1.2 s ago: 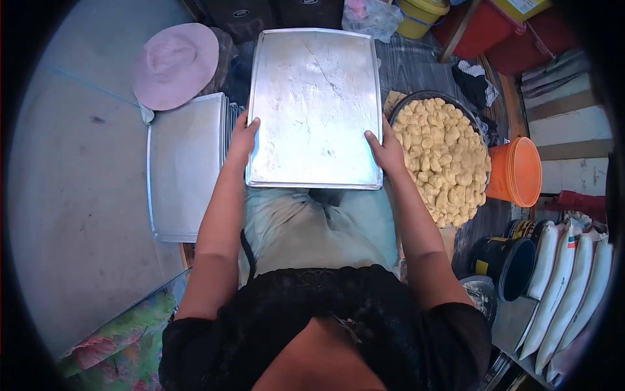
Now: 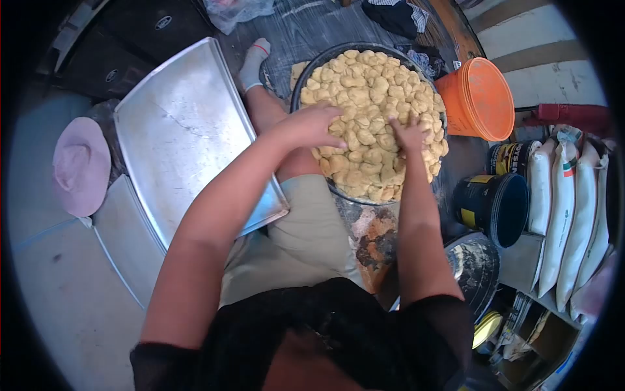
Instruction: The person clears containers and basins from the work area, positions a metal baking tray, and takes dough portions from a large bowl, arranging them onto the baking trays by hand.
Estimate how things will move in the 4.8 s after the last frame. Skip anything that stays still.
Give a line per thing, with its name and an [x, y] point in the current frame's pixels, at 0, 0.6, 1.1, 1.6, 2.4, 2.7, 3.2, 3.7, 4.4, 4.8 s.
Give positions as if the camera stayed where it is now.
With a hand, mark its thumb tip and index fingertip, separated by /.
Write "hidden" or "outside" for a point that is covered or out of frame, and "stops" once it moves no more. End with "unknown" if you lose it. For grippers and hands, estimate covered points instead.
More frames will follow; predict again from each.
clump of dough portions: [373, 132] [389, 117] [386, 128] [344, 70] [183, 174] [190, 173] [190, 173] [190, 173] [182, 190] [166, 198]
dough portion: hidden hidden hidden hidden [154, 156] [123, 123] [126, 121] stops
dough portion: hidden hidden hidden hidden hidden [136, 97] [137, 110] [140, 109] stops
dough portion: hidden hidden hidden hidden hidden hidden [162, 104] [163, 89] stops
dough portion: hidden hidden hidden hidden hidden hidden hidden [185, 102] [181, 78] [181, 78]
dough portion: hidden hidden hidden hidden hidden hidden hidden hidden [162, 177] [131, 150]
dough portion: hidden hidden hidden hidden hidden hidden hidden hidden [190, 152] [149, 135]
left hand: [341, 147]/[342, 113] [372, 139]/[391, 95] [370, 145]/[383, 120] [318, 110]/[320, 57] [146, 159]/[144, 154] [121, 123]/[120, 120] [139, 117]/[136, 106] [163, 100]/[165, 92] [162, 178]/[160, 168] [135, 154]/[131, 148]
right hand: [386, 121]/[414, 113] [390, 141]/[404, 99] [385, 143]/[391, 121] [356, 95]/[360, 58] [168, 151]/[165, 133] [142, 115]/[141, 101] [160, 102]/[155, 94] [180, 97]/[188, 87] [178, 157]/[179, 148] [148, 172]/[148, 157]

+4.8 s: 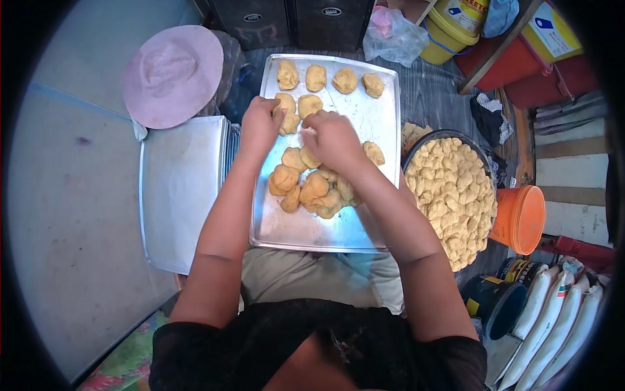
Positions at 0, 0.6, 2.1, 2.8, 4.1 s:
clump of dough portions: [317, 181] [317, 181] [317, 181] [317, 181] [311, 211]
dough portion: hidden [336, 107] [347, 116] stops
dough portion: hidden hidden [334, 153] hidden [319, 153]
left hand: [281, 111]/[277, 103] [285, 111]/[277, 101] [281, 155]/[280, 139] [331, 158]/[332, 146] [276, 172]/[273, 162]
right hand: [300, 142]/[304, 127] [335, 103]/[340, 99] [332, 151]/[335, 138] [347, 157]/[359, 152] [337, 194]/[343, 179]

